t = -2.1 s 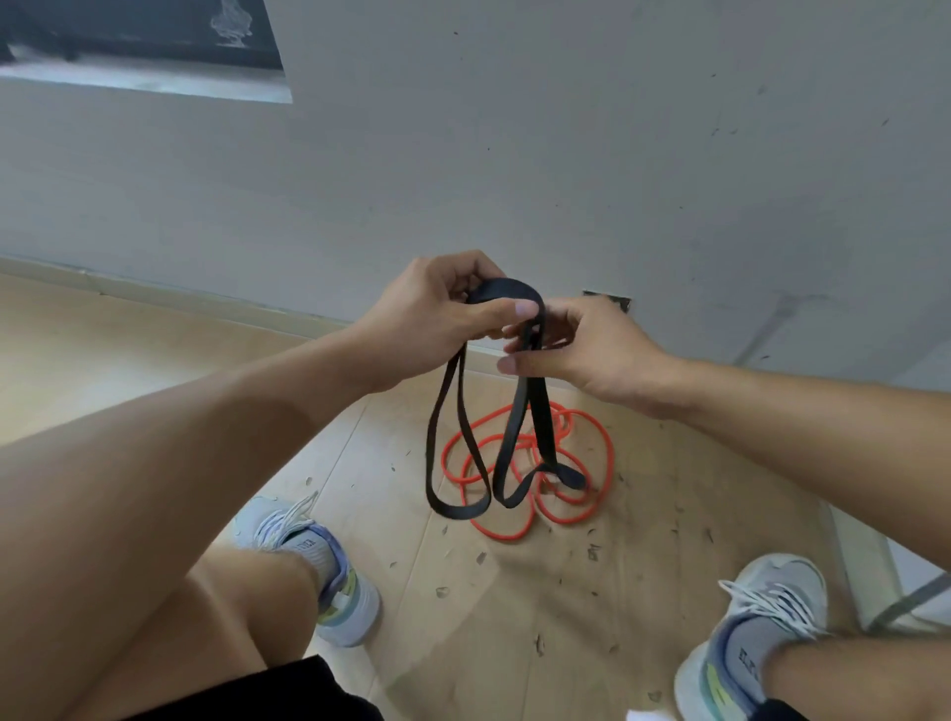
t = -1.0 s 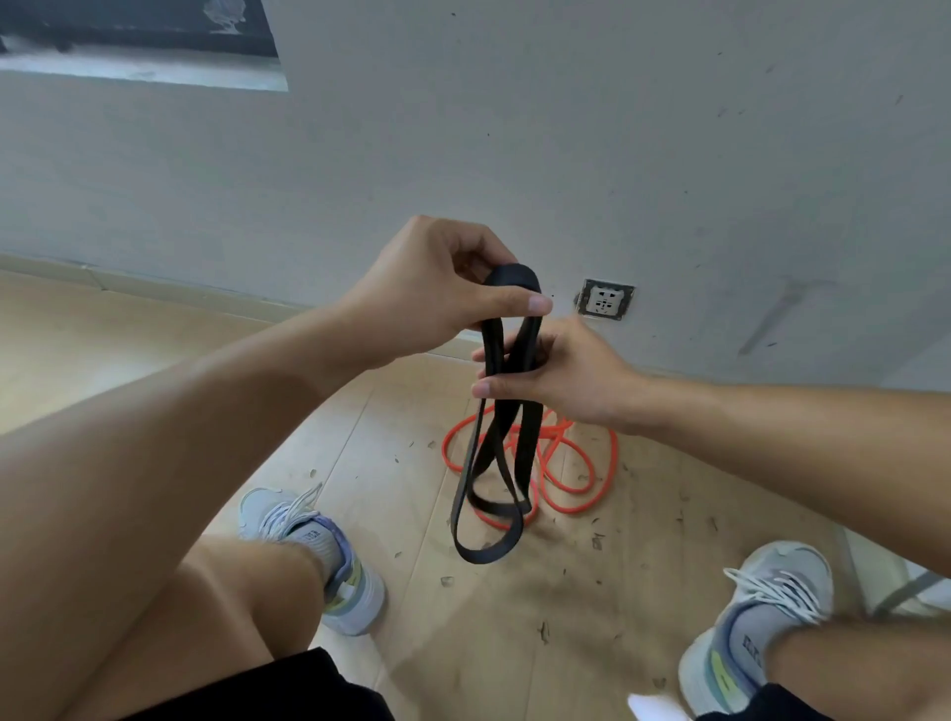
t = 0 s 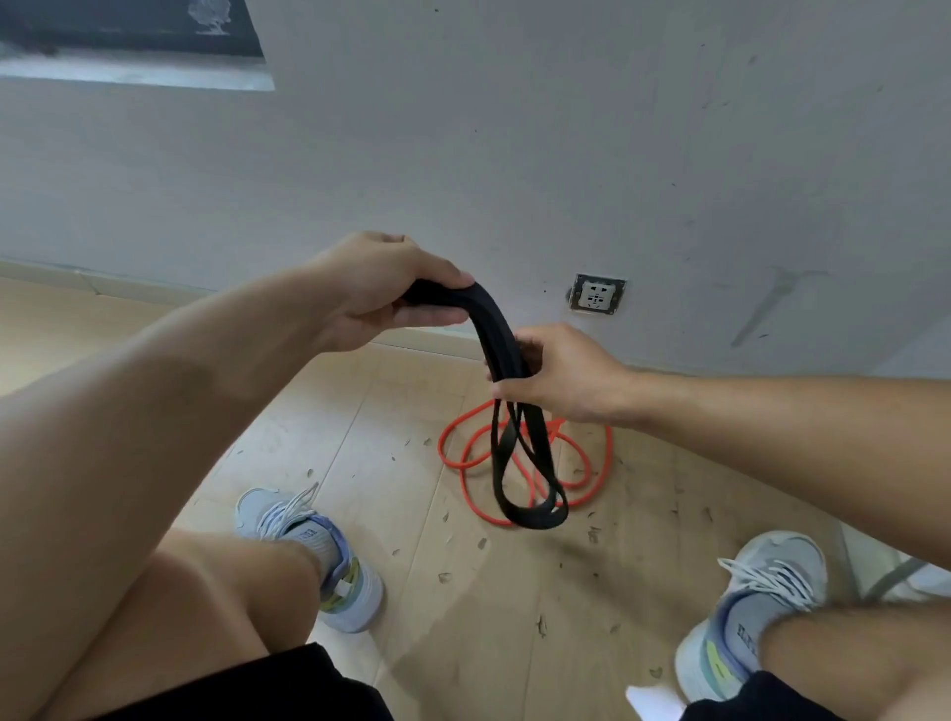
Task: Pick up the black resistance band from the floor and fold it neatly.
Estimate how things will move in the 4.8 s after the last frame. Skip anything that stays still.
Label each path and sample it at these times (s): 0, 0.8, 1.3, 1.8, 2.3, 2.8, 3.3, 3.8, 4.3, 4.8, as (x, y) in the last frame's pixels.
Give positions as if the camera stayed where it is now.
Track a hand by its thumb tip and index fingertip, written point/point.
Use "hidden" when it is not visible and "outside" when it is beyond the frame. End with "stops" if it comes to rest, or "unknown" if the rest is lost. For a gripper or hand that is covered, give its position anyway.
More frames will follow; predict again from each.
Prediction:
black resistance band: (499, 345) (514, 352) (492, 328) (509, 359) (473, 357) (470, 347) (408, 326) (414, 334) (437, 321) (448, 369)
left hand: (467, 285)/(435, 274) (537, 381)/(501, 320) (507, 275)/(488, 266) (535, 367)/(492, 353) (491, 346)/(452, 337) (485, 266)/(448, 278) (379, 255)/(353, 273) (384, 279)/(354, 300) (404, 277)/(376, 302) (496, 323)/(457, 324)
right hand: (491, 390)/(495, 373) (509, 373)/(515, 329) (509, 389)/(512, 369) (504, 389)/(498, 374) (522, 396)/(511, 373) (522, 427)/(518, 413) (557, 375)/(549, 358) (602, 354)/(564, 358) (594, 376)/(579, 351) (520, 390)/(516, 340)

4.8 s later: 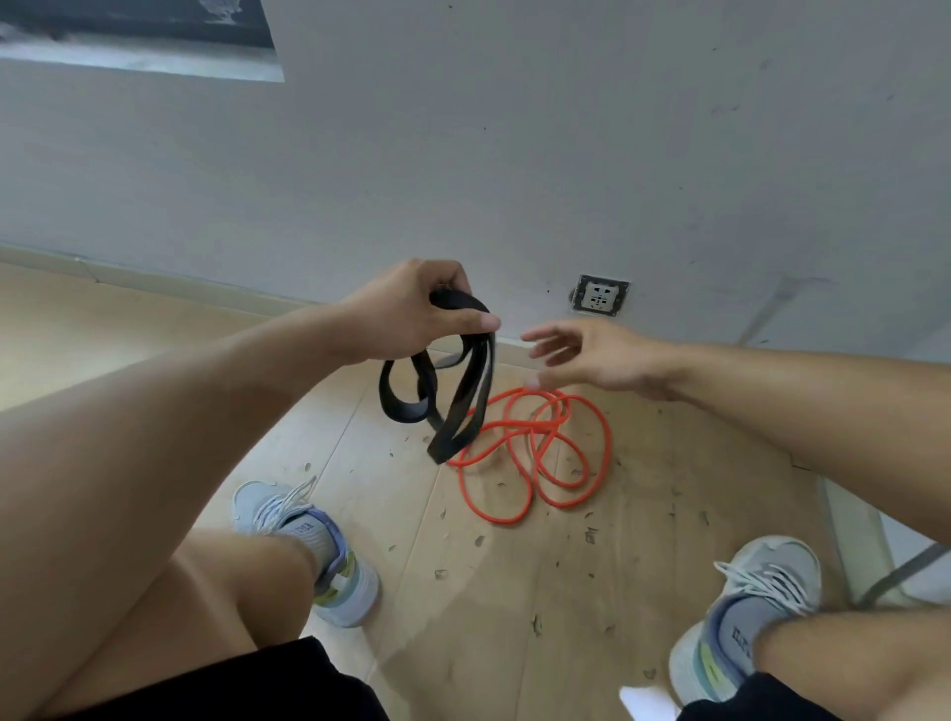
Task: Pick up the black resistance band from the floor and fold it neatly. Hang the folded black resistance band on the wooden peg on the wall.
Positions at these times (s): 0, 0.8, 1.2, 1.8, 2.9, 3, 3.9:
black resistance band: (453, 364) (496, 319) (515, 326) (548, 309) outside outside hidden
left hand: (503, 319)/(463, 320) (491, 331)/(476, 322) (521, 318)/(508, 307) (525, 274)/(515, 273) unknown
right hand: (523, 388)/(520, 338) (516, 346)/(512, 317) (532, 358)/(534, 320) (544, 337)/(549, 289) unknown

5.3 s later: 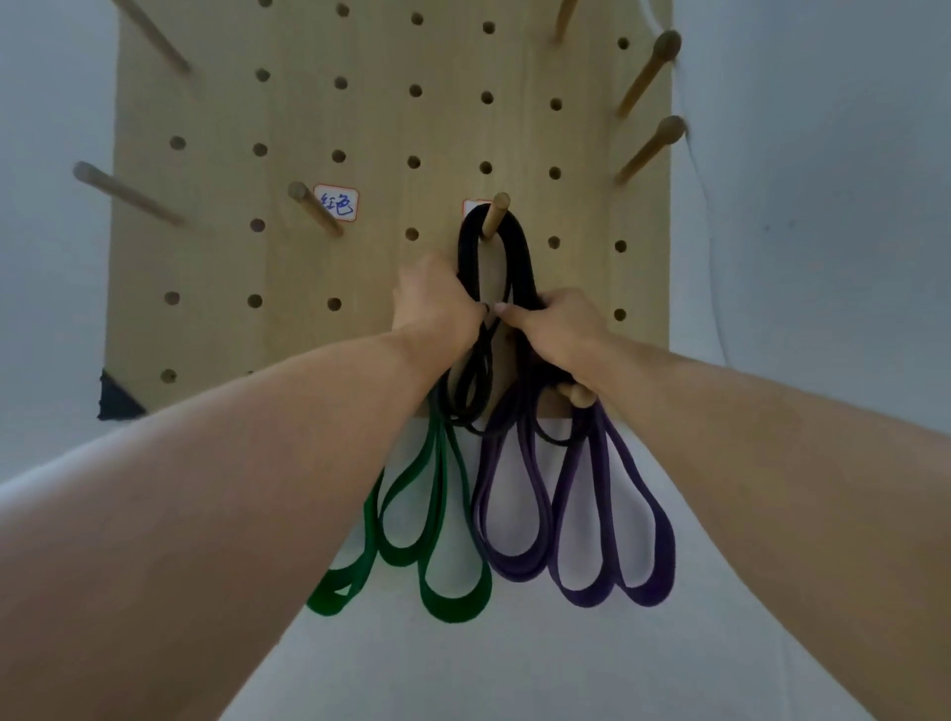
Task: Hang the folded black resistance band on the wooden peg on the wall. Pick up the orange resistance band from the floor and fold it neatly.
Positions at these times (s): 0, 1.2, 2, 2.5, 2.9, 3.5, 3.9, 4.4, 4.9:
black resistance band: (498, 320) (488, 319) (477, 297) (495, 320) (477, 319) (490, 317) (499, 331) hidden hidden
left hand: (478, 299)/(469, 288) (434, 321)/(453, 309) (455, 312)/(453, 304) (442, 330)/(451, 307) (445, 326)/(450, 247) (487, 349)/(451, 285) (452, 510)/(431, 432) outside outside
right hand: (499, 301)/(509, 319) (490, 308)/(471, 329) (486, 303)/(529, 283) (535, 302)/(537, 295) (489, 274)/(510, 271) (506, 296)/(517, 296) (475, 511)/(495, 452) outside outside

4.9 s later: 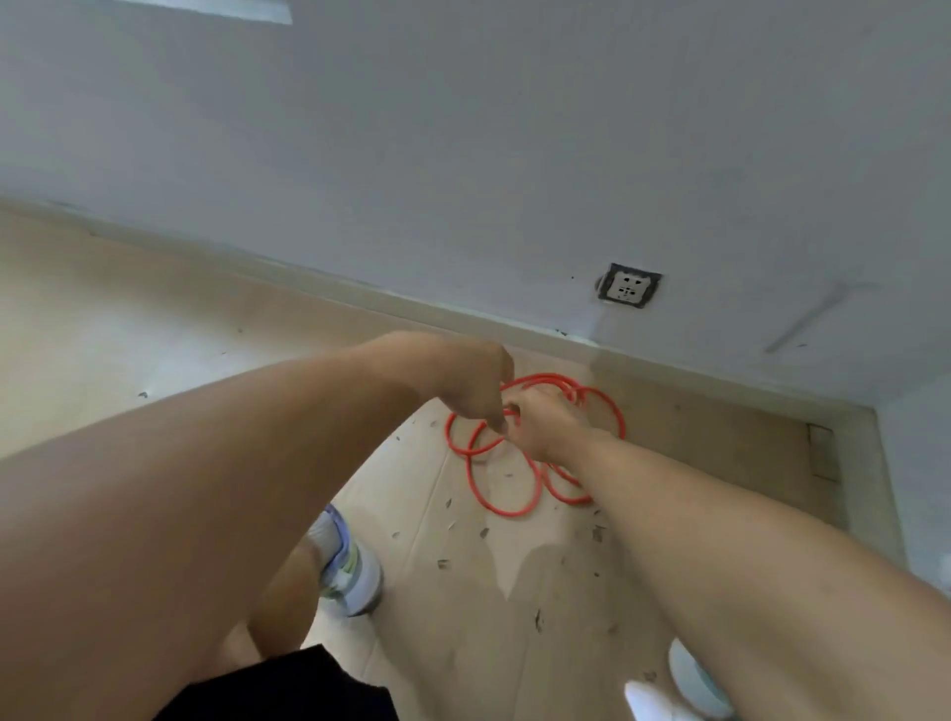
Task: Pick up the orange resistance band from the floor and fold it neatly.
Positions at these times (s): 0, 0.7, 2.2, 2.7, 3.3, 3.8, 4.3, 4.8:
orange resistance band: (528, 442) (540, 440) (502, 451) (513, 439) (541, 394) (540, 423) (531, 299) (504, 297)
left hand: (512, 419)/(506, 367) (458, 427)/(456, 383) (522, 317)/(522, 321) (513, 233)/(507, 257) (340, 291)/(338, 277) (528, 310)/(487, 339) (402, 212)/(399, 246) (498, 221)/(481, 315)
right hand: (508, 431)/(503, 430) (484, 498)/(475, 467) (495, 408)/(485, 347) (471, 402)/(495, 411) (515, 352)/(539, 316) (493, 354)/(528, 302) (540, 367)/(542, 340) (494, 320)/(490, 281)

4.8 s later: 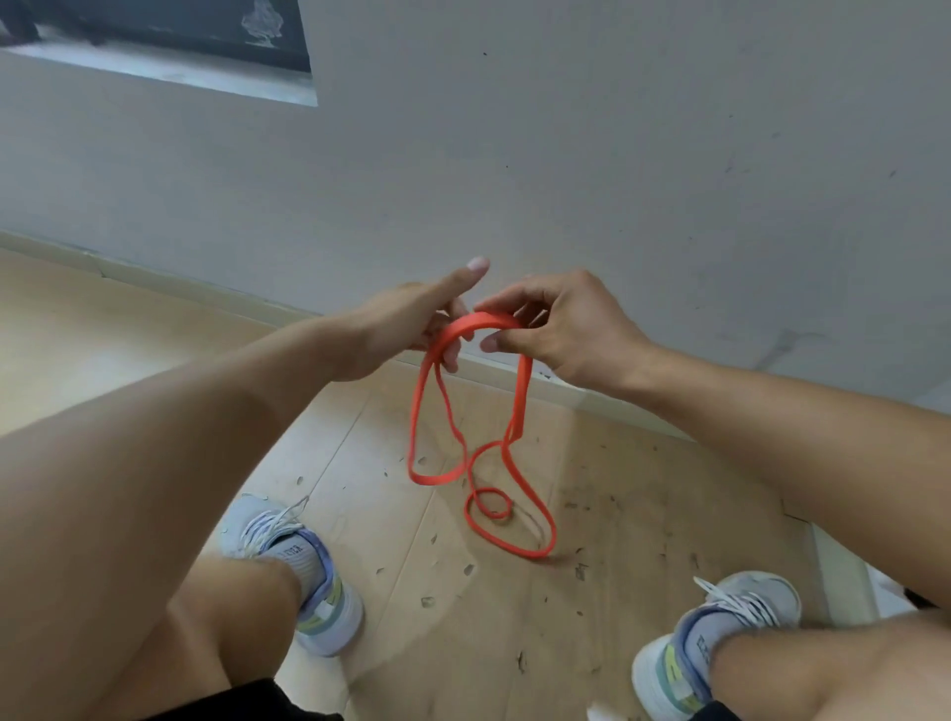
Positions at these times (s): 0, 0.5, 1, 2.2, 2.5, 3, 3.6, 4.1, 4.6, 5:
orange resistance band: (490, 327) (506, 285) (543, 186) (502, 320) (465, 319) (478, 374) (479, 367) (491, 370) (482, 375) (491, 359)
left hand: (485, 263)/(470, 342) (463, 231)/(456, 268) (488, 215)/(496, 279) (502, 287)/(484, 313) (491, 285)/(453, 291) (462, 278)/(452, 256) (475, 231)/(451, 233) (519, 221)/(482, 240) (507, 227)/(489, 251) (461, 231)/(439, 215)
right hand: (482, 346)/(478, 313) (536, 397)/(542, 391) (557, 246)/(558, 223) (500, 386)/(506, 372) (499, 382)/(498, 367) (476, 374)/(471, 369) (473, 358)/(477, 332) (476, 348)/(473, 340) (458, 345)/(465, 336) (451, 365)/(476, 369)

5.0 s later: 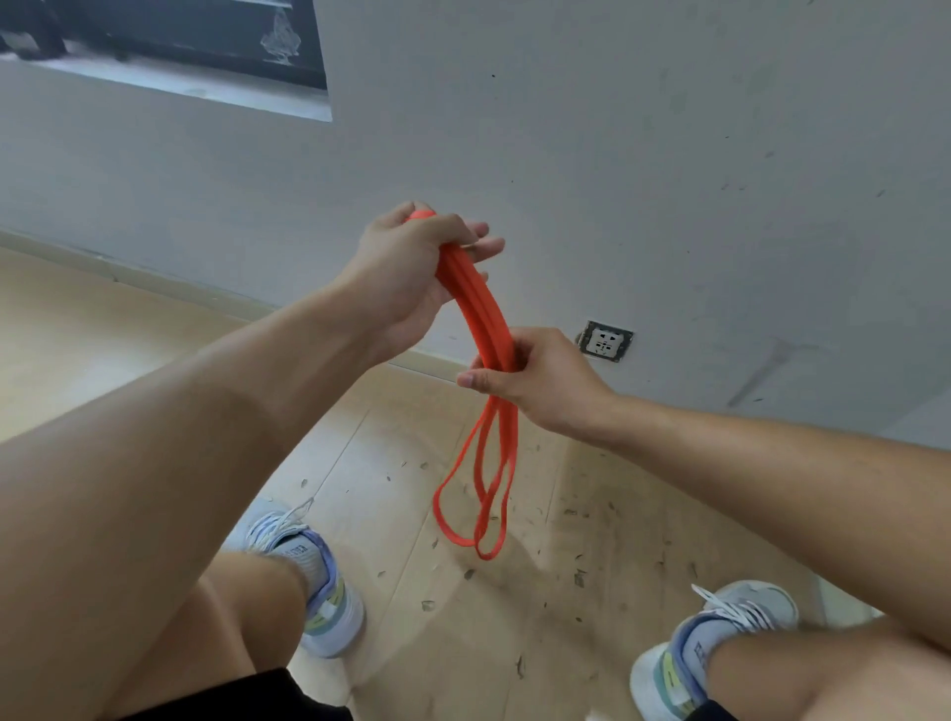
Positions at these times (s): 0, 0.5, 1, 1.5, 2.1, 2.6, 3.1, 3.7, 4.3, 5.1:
orange resistance band: (496, 364) (511, 360) (501, 377) (477, 383) (471, 396) (467, 406) (478, 398) (466, 395) (472, 396) (498, 438)
left hand: (470, 243)/(450, 228) (387, 325)/(388, 336) (493, 402)/(474, 406) (484, 337)/(469, 401) (482, 354)/(466, 417) (482, 362)/(458, 422) (483, 341)/(465, 396) (480, 363)/(466, 410) (487, 358)/(470, 411) (518, 401)/(469, 411)
right hand: (457, 370)/(482, 374) (484, 380)/(494, 372) (486, 395)/(495, 396) (493, 392)/(483, 394) (498, 398)/(492, 387) (505, 396)/(491, 391) (482, 425)/(484, 397) (488, 404)/(481, 387) (485, 411)/(475, 384) (474, 436)/(481, 427)

